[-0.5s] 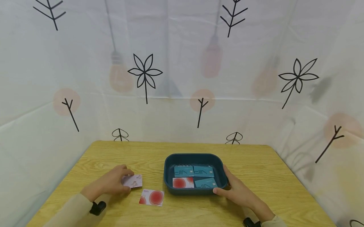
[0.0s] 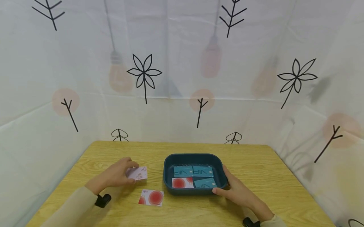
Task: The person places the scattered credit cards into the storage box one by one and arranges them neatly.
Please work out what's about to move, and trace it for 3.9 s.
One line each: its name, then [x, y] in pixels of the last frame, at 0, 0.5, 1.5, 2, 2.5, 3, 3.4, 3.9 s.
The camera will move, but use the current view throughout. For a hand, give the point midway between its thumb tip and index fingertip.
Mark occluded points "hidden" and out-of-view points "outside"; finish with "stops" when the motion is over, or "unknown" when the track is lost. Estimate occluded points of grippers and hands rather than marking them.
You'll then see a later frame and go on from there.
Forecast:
pale pink floral card: [137, 173] [144, 168] [164, 162] [177, 161] [184, 162] [190, 162] [195, 163] [201, 165]
left hand: [142, 175] [149, 170] [170, 164] [183, 163] [190, 164] [196, 164] [200, 165] [206, 167]

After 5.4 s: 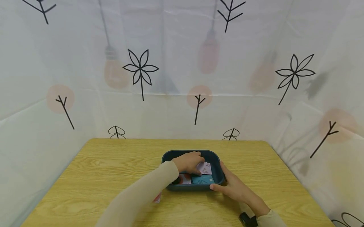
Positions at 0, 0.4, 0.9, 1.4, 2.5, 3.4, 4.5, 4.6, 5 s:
left hand: [208, 171] [207, 171] [207, 171] [207, 171] [207, 171] [205, 164] [178, 168] [174, 168] [164, 177]

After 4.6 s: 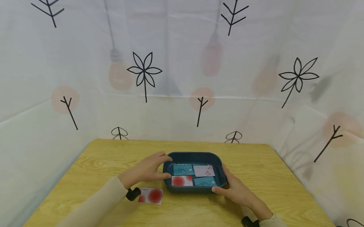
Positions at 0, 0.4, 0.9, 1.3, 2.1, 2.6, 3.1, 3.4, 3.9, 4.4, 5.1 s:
white card with red circle: [151, 195] [151, 195] [151, 195] [154, 195] [154, 193] [153, 190] [153, 189] [152, 188] [153, 187] [153, 187] [151, 182]
left hand: [177, 170] [166, 178] [160, 191] [160, 196] [157, 194] [154, 191] [154, 191] [154, 190] [155, 190] [155, 188] [152, 183]

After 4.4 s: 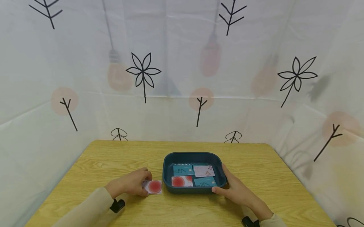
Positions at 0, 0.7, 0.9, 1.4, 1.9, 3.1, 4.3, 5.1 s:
white card with red circle: [152, 187] [150, 182] [149, 176] [150, 163] [161, 160] [180, 165] [184, 169] [184, 169]
left hand: [155, 189] [151, 184] [151, 178] [151, 166] [163, 163] [183, 167] [188, 171] [188, 172]

